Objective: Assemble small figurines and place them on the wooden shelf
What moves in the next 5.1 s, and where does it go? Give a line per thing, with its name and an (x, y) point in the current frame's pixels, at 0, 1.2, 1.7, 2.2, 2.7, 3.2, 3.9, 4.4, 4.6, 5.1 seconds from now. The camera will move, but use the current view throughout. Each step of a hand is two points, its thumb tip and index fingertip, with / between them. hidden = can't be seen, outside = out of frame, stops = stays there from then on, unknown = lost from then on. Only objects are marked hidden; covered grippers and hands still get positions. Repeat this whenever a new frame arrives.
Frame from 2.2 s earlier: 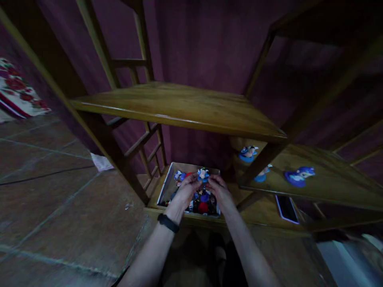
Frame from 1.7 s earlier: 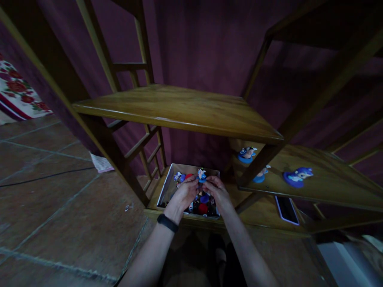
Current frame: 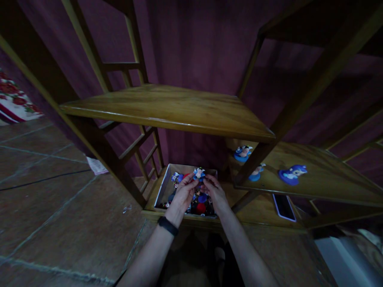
small figurine with round blue base: (199, 175) (200, 176) (200, 175) (199, 178) (199, 180) (199, 179) (198, 176) (199, 178) (200, 179) (199, 182)

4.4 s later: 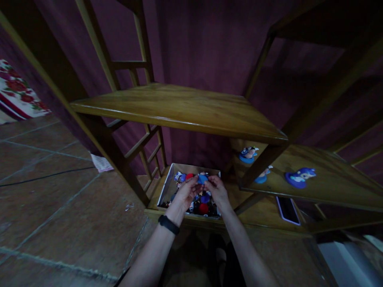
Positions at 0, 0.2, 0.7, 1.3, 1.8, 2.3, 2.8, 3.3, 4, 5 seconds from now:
small figurine with round blue base: (203, 178) (203, 179) (202, 183) (203, 185) (204, 185) (202, 182) stops

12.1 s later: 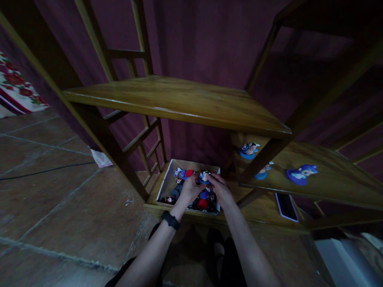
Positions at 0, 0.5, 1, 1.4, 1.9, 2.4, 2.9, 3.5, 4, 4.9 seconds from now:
left hand: (206, 186)/(206, 177) (209, 185)/(208, 177) (204, 177)/(204, 178) (203, 179)/(200, 177) (202, 178)/(200, 176) (204, 178)/(203, 178) (203, 178)/(202, 177) (207, 182)/(206, 176) unknown
right hand: (209, 176)/(208, 175) (209, 176)/(208, 174) (208, 177)/(207, 175) (207, 178)/(206, 176) (207, 178)/(207, 177) (207, 178)/(207, 178) (207, 178)/(207, 176) (208, 179)/(209, 174) (205, 182)/(206, 173) (205, 184)/(205, 177)

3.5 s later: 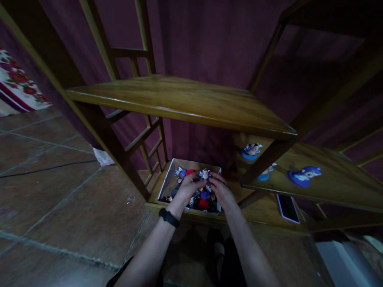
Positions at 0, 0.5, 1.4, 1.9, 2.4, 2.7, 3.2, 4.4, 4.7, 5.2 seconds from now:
right hand: (210, 178)/(210, 174) (207, 182)/(208, 173) (206, 184)/(206, 177) (209, 183)/(207, 177) (209, 184)/(208, 177) (209, 186)/(207, 178) (211, 179)/(210, 177) stops

